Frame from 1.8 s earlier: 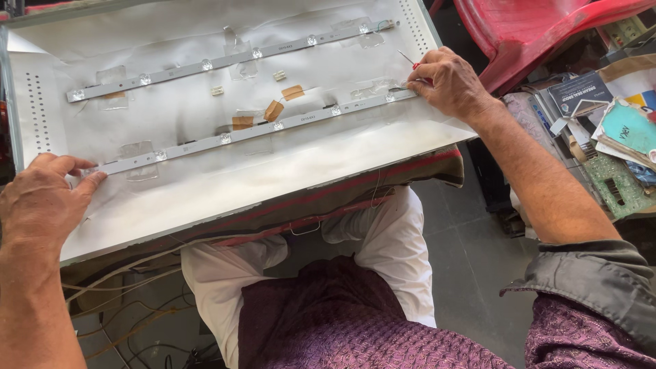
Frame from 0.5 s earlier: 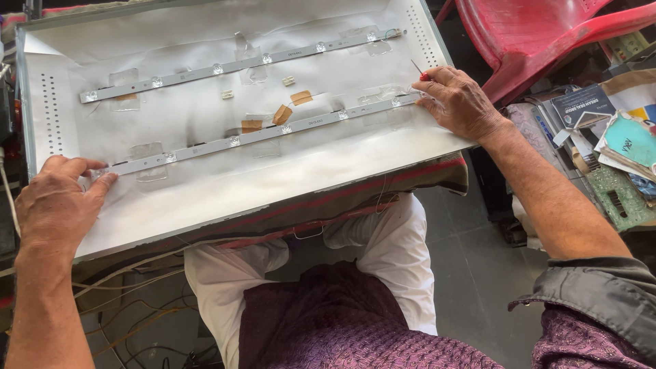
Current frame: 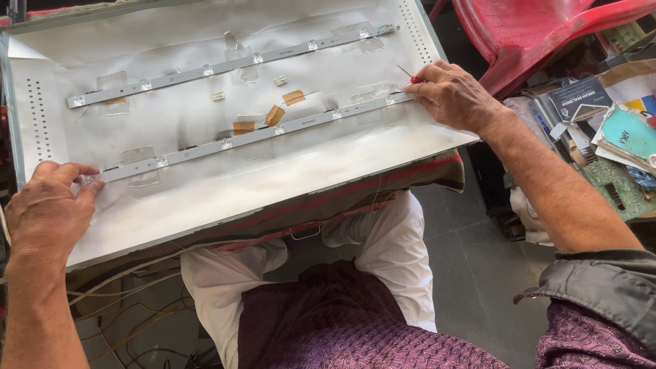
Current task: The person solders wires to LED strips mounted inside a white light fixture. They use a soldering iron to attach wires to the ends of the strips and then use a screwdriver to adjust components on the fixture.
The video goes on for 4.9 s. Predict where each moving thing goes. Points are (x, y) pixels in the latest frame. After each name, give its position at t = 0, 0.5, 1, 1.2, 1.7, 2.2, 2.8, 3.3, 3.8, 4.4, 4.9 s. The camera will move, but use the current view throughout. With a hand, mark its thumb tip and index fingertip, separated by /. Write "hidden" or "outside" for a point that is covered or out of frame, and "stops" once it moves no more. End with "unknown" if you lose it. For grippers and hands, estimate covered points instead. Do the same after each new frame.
red-handled screwdriver: (412, 78) (415, 68) (399, 69) (400, 69) (400, 69) (400, 66) (400, 68) stops
left hand: (96, 187)/(89, 182) (97, 185)/(85, 174) (362, 115)/(360, 115) (390, 105)/(386, 99) (390, 103)/(386, 100) (378, 99)/(385, 98) (385, 92)/(384, 97) (387, 94)/(385, 96) (378, 97)/(383, 100) stops
right hand: (414, 102)/(406, 90) (414, 92)/(411, 83) (411, 84)/(406, 80) (415, 82)/(410, 80) (416, 82)/(414, 80) (410, 82)/(411, 81) (410, 84)/(415, 80) (404, 82)/(410, 80) stops

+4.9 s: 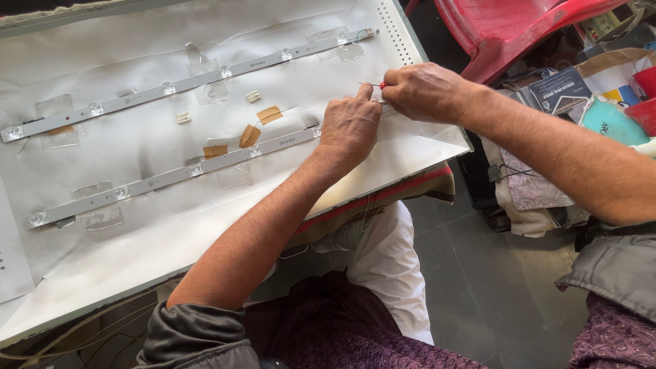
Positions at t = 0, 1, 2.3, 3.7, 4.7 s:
red-handled screwdriver: (380, 85) (385, 78) (409, 84) (373, 1) hidden
silver LED strip: (228, 160) (226, 161) (228, 161) (239, 148) (239, 148)
left hand: (363, 118)/(367, 120) (362, 120)/(368, 119) (379, 113)/(374, 112) (289, 53)/(289, 47) (272, 41)/(273, 49)
right hand: (390, 103)/(396, 98) (391, 102)/(388, 98) (407, 107)/(403, 99) (371, 20)/(364, 15) (368, 19)/(366, 20)

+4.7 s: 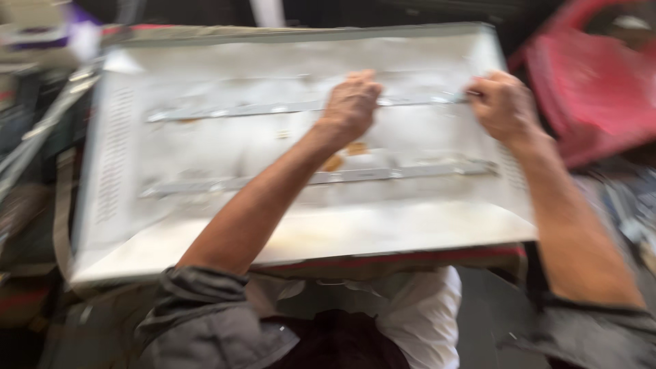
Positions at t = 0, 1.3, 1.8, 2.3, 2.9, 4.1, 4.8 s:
red-handled screwdriver: hidden (475, 89) (385, 185) (327, 249) (162, 329) outside outside
silver LED strip: (320, 178) (320, 178) (313, 189) (320, 197) (312, 200) stops
silver LED strip: (305, 107) (301, 110) (301, 125) stops
left hand: (373, 94)/(371, 101) (159, 130)/(149, 120) (162, 212)/(159, 205) (169, 233)/(165, 232) (112, 263)/(150, 241) (47, 351)/(29, 323) (105, 356)/(61, 334)
right hand: (470, 92)/(467, 93) (464, 103)/(461, 101) (380, 192)/(377, 185) (324, 244)/(319, 235) (159, 326)/(159, 295) outside/(46, 337) outside/(129, 363)

